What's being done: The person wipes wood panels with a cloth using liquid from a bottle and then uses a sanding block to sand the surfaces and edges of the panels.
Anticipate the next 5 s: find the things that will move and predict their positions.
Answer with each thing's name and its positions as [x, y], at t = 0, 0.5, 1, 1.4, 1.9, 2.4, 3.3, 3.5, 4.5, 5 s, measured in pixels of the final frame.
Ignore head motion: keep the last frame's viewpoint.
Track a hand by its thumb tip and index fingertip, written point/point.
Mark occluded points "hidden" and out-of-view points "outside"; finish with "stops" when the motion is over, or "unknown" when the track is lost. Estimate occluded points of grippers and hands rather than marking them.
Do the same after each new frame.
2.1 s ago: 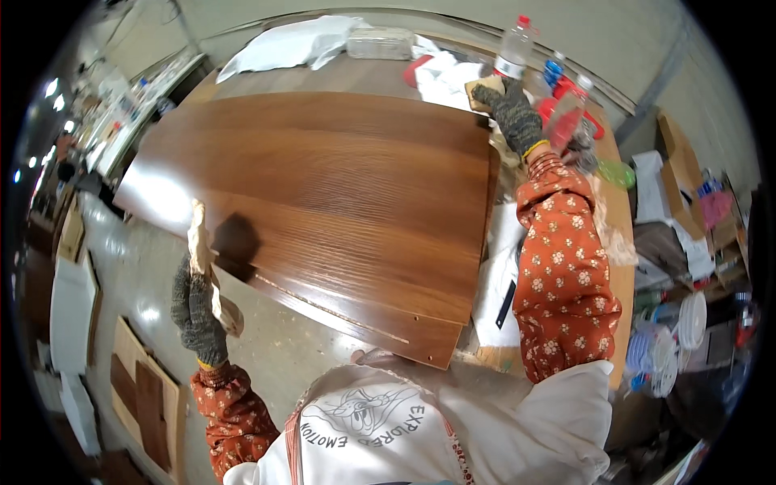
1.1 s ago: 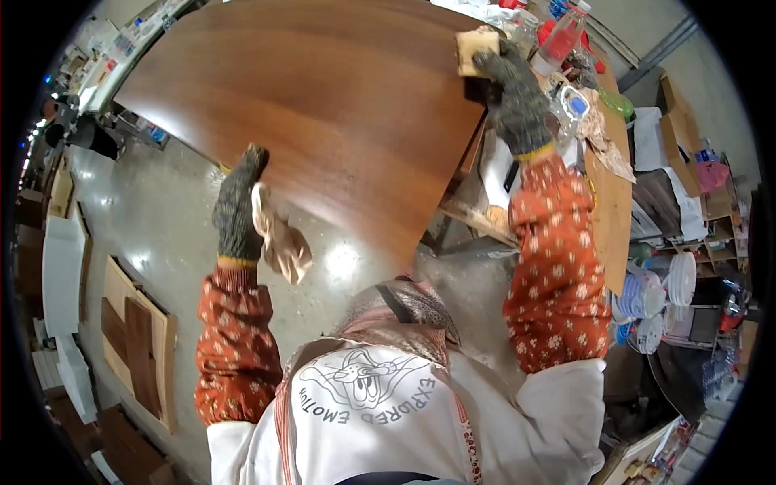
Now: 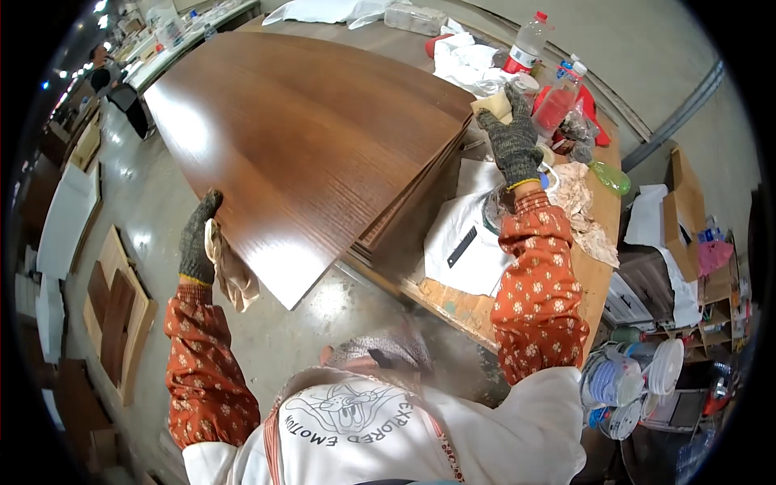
brown wood panel: [309, 139] [334, 123] [361, 106] stops
beige wiping cloth: [230, 269] [243, 250] [235, 314] [230, 357] [220, 333] [200, 325] [142, 289] [122, 207] [135, 174] [141, 137]
yellowish sanding block: [492, 108] [362, 270] [308, 250] [196, 135] [328, 249] [179, 109] [147, 86] [149, 92] [216, 175] [215, 143]
left hand: [209, 211]/[215, 196] [239, 196]/[244, 172] [213, 286]/[224, 283] [208, 337]/[215, 334] [200, 310]/[211, 311] [204, 324]/[203, 318] [147, 276]/[144, 273] [133, 203]/[130, 190] [144, 181]/[145, 167] [145, 125]/[144, 112]
right hand: [479, 111]/[508, 87] [357, 298]/[361, 242] [328, 271]/[287, 216] [206, 145]/[193, 126] [345, 269]/[311, 215] [184, 114]/[173, 98] [149, 90]/[146, 74] [153, 103]/[151, 87] [223, 168]/[223, 147] [219, 161]/[218, 132]

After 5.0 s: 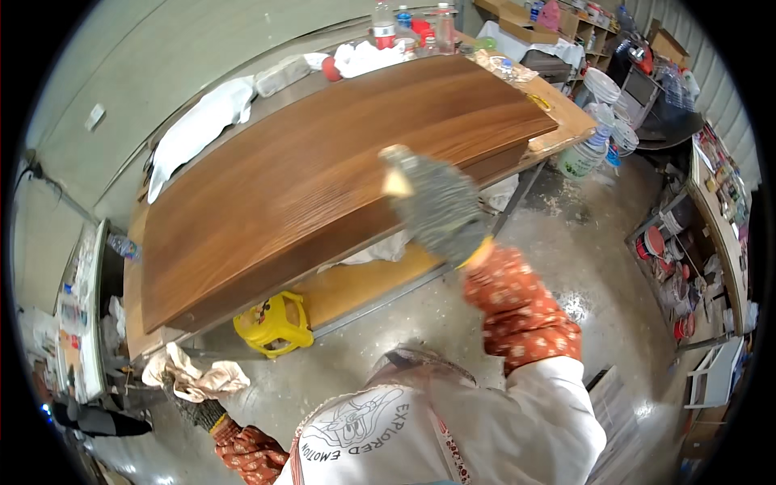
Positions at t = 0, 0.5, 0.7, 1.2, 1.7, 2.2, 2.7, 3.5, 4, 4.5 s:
brown wood panel: [321, 170] [321, 170] [321, 170] [321, 170] [321, 170] [321, 170] [321, 170] [293, 228] [239, 264] [246, 257]
beige wiping cloth: [194, 376] [180, 317] [202, 244] [510, 130] [221, 260] [208, 407] [192, 380] [188, 433] outside [396, 436]
yellowish sanding block: [395, 179] [450, 157] [509, 136] [589, 155] [480, 147] [191, 309] [189, 336] [304, 325] [272, 322] [425, 283]
left hand: [185, 358]/[163, 350] [186, 303]/[161, 299] [228, 264]/[204, 254] [532, 156]/[533, 135] [230, 291]/[220, 261] [204, 402]/[197, 397] [181, 374]/[179, 363] [177, 405]/[188, 391] outside/[214, 463] [368, 444]/[365, 425]
right hand: [413, 191]/[410, 151] [465, 163]/[461, 135] [509, 149]/[517, 118] [577, 156]/[595, 143] [468, 157]/[502, 125] [202, 313]/[174, 287] [197, 347]/[180, 309] [308, 342]/[304, 294] [284, 335]/[263, 299] [434, 303]/[422, 275]

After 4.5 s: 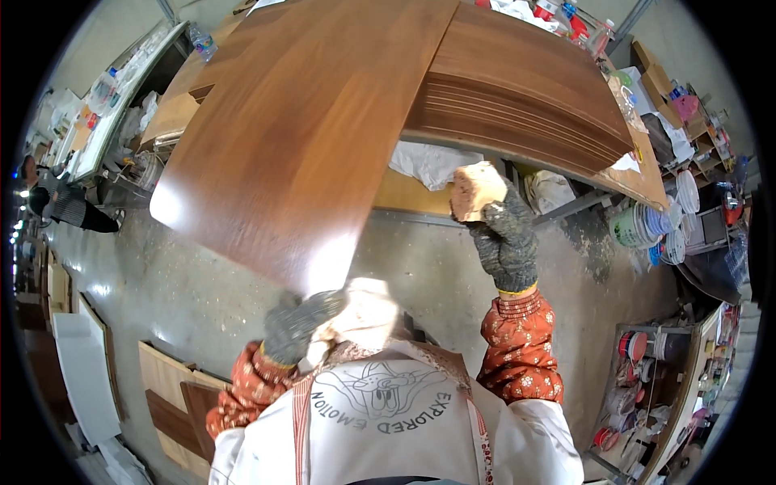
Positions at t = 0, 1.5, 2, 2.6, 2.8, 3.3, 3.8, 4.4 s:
brown wood panel: [309, 103] [421, 101] [413, 95] [415, 92] [416, 78] [434, 85] [415, 81] [497, 87]
beige wiping cloth: [360, 318] [290, 248] [280, 243] [284, 243] [311, 236] [336, 234] [322, 235] [483, 206]
yellowish sanding block: [477, 192] [373, 247] [580, 245] [579, 213] [414, 213] [494, 207] [551, 172] [585, 256]
left hand: [330, 310]/[340, 289] [286, 189]/[302, 176] [295, 176]/[311, 171] [297, 179]/[313, 161] [317, 177]/[332, 160] [351, 177]/[364, 161] [334, 158]/[346, 154] [448, 219]/[487, 199]
right hand: [473, 214]/[478, 183] [359, 261]/[397, 220] [549, 244]/[594, 230] [559, 211]/[603, 201] [416, 228]/[456, 193] [475, 220]/[521, 178] [537, 183]/[577, 147] [576, 256]/[605, 251]

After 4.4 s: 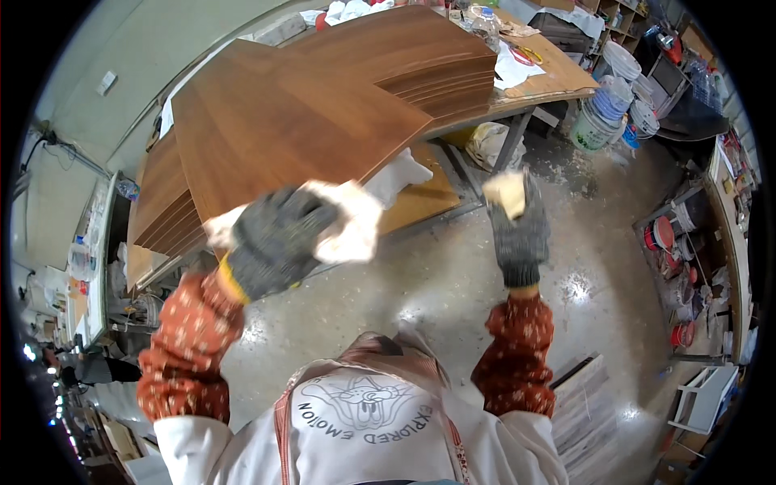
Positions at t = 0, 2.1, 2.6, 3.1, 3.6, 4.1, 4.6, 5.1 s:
brown wood panel: [285, 121] [291, 124] [326, 100] [343, 87] [336, 94] [345, 89] [325, 108] [293, 103]
beige wiping cloth: [339, 221] [336, 238] [382, 202] [360, 206] [365, 199] [302, 203] [231, 235] [263, 220]
yellowish sanding block: [506, 194] [438, 180] [525, 75] [472, 63] [492, 91] [503, 100] [293, 159] [435, 38]
left hand: [318, 248]/[335, 213] [325, 211]/[318, 183] [364, 171]/[363, 150] [323, 162]/[331, 157] [329, 158]/[334, 149] [263, 156]/[284, 152] [191, 194]/[202, 190] [233, 193]/[228, 183]
right hand: [495, 200]/[525, 174] [422, 204]/[482, 165] [533, 82]/[537, 75] [470, 73]/[474, 44] [487, 108]/[503, 69] [496, 114]/[522, 82] [309, 173]/[298, 125] [419, 43]/[454, 24]

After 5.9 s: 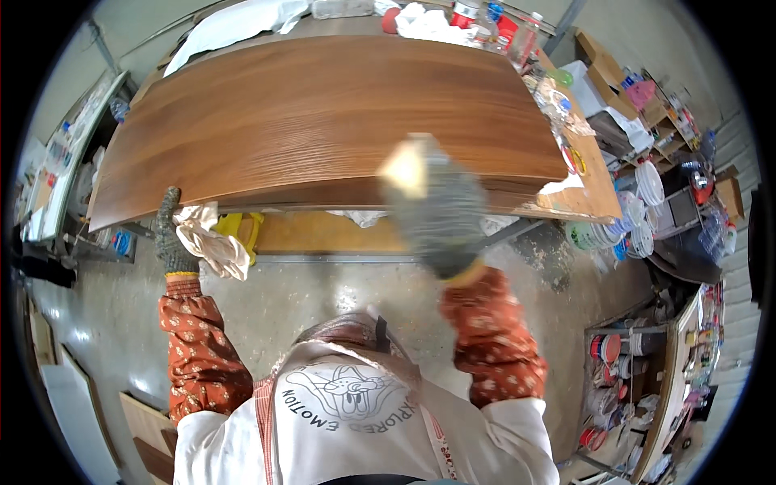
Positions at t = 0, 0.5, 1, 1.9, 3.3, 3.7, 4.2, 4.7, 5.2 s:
brown wood panel: [333, 109] [367, 115] [307, 112] stops
beige wiping cloth: [212, 242] [201, 241] [186, 274] [234, 361] [221, 289] [159, 239] [194, 177] [281, 184] [65, 225]
yellowish sanding block: [405, 169] [291, 183] [418, 162] [185, 157] [190, 146] [153, 186] [453, 261] [520, 320] [471, 289]
left hand: [175, 194]/[185, 187] [180, 219]/[170, 198] [150, 255]/[168, 238] [207, 367]/[213, 348] [222, 293]/[212, 284] [179, 249]/[178, 240] [227, 178]/[228, 165] [299, 211]/[310, 184] [108, 190]/[103, 171]
right hand: [395, 186]/[422, 145] [295, 201]/[314, 160] [416, 175]/[431, 143] [201, 166]/[172, 142] [195, 150]/[185, 126] [174, 199]/[173, 183] [438, 264]/[469, 243] [506, 326]/[541, 314] [452, 294]/[499, 282]

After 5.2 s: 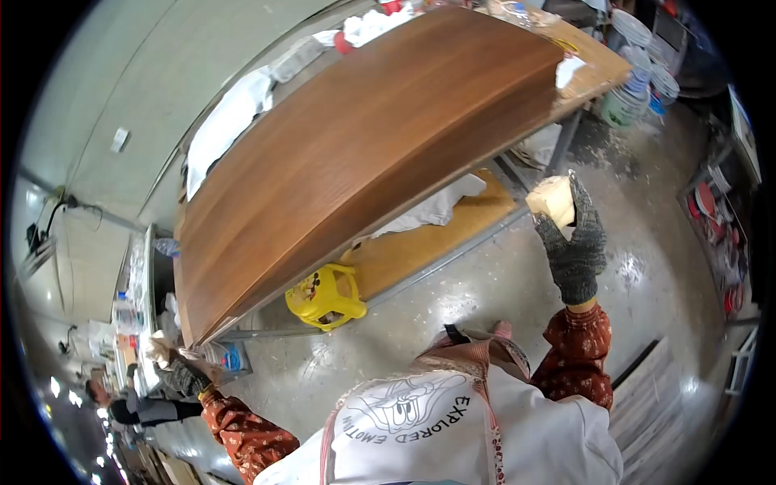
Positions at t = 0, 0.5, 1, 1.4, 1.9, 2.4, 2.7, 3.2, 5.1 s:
brown wood panel: [333, 152] [333, 152] [333, 152] [333, 152] [333, 152] [333, 152] [333, 152] [333, 152] [333, 128]
beige wiping cloth: [164, 352] [335, 205] [205, 352] [237, 384] [186, 351] [249, 241] [237, 255] [349, 162] [428, 173]
yellowish sanding block: [552, 201] [543, 207] [294, 257] [203, 331] [237, 297] [564, 70] [472, 120] [585, 64] hidden
left hand: [192, 306]/[179, 294] [338, 232]/[328, 196] [213, 356]/[200, 352] [236, 393]/[229, 386] [188, 344]/[175, 333] [253, 249]/[239, 237] [247, 265]/[230, 253] [353, 167]/[338, 149] [407, 169]/[386, 151]
right hand: [539, 217]/[570, 180] [532, 225]/[560, 185] [296, 278]/[288, 227] [214, 341]/[201, 322] [256, 306]/[234, 276] [553, 82]/[563, 50] [499, 131]/[483, 87] [586, 76]/[589, 51] [543, 83]/[529, 69]

